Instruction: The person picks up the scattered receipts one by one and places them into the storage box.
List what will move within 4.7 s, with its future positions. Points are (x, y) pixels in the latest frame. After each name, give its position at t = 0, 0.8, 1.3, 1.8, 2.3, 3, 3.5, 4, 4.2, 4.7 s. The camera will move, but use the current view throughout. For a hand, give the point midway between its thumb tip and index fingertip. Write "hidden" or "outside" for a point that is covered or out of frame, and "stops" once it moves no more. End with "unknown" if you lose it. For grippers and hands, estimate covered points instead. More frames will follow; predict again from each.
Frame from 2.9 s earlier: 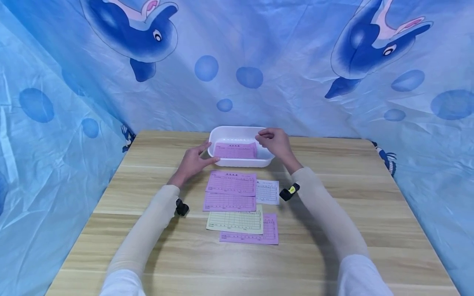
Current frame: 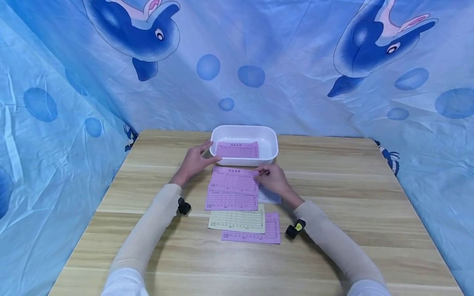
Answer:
pink receipt: (234, 180) (242, 179) (245, 170) (248, 154) (247, 139) (242, 137) (239, 142) (237, 146) stops
right hand: (251, 176) (259, 172) (263, 162) (267, 146) (266, 130) (258, 130) (253, 135) (251, 136) (252, 134) (256, 133)

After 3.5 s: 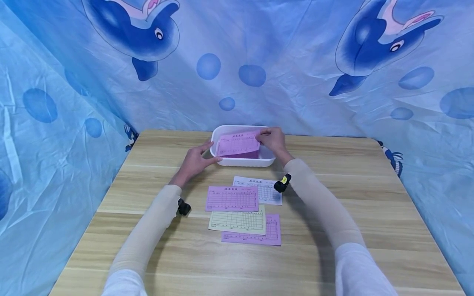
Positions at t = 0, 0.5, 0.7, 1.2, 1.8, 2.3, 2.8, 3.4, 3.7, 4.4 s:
right hand: (254, 136) (252, 137) (253, 135) (257, 133) (253, 165) (250, 183) (250, 189) (249, 193) (248, 192) (252, 183)

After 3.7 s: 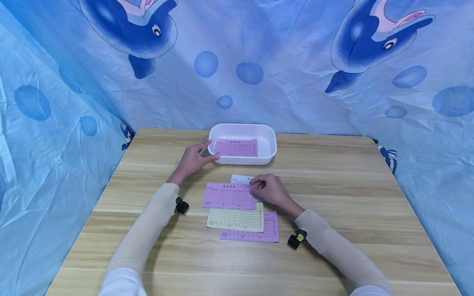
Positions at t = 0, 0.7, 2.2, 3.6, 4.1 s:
pink receipt: (230, 196) (234, 190) (244, 157) (239, 134) (235, 141)
right hand: (246, 189) (249, 180) (260, 146) (254, 127) (248, 132)

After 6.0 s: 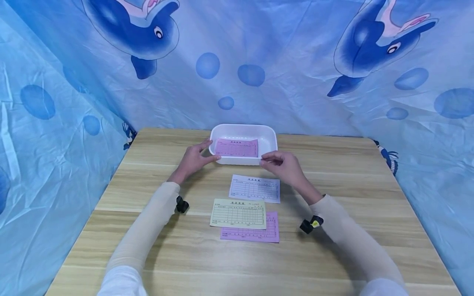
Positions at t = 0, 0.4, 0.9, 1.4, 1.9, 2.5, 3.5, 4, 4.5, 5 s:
yellow receipt: (238, 214) (238, 214) (238, 214) (238, 215) (238, 215) (241, 214) (249, 199) (249, 182) (249, 156) (247, 143)
right hand: (257, 162) (260, 182) (259, 200) (258, 207) (257, 209) (258, 205) (267, 187) (269, 169) (270, 148) (266, 134)

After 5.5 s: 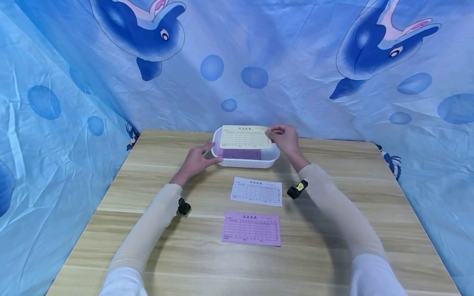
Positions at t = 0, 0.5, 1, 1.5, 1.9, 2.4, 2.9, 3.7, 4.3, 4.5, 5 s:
yellow receipt: (246, 137) (239, 133) (238, 137) (238, 147) stops
right hand: (263, 130) (254, 132) (252, 136) (255, 133) (262, 134) (268, 158) (272, 188) (273, 216) (271, 222) stops

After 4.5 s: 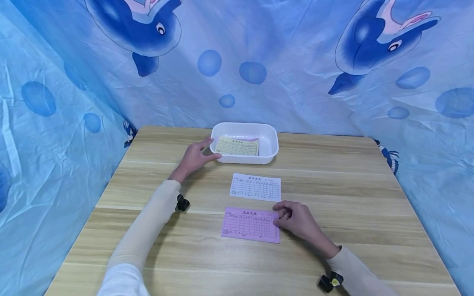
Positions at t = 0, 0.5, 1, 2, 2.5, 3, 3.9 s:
pink receipt: (251, 224) (254, 223) (259, 213) (258, 167) (253, 147) (250, 132) (240, 137)
right hand: (271, 219) (272, 216) (276, 203) (278, 159) (271, 137) (268, 124) (254, 129)

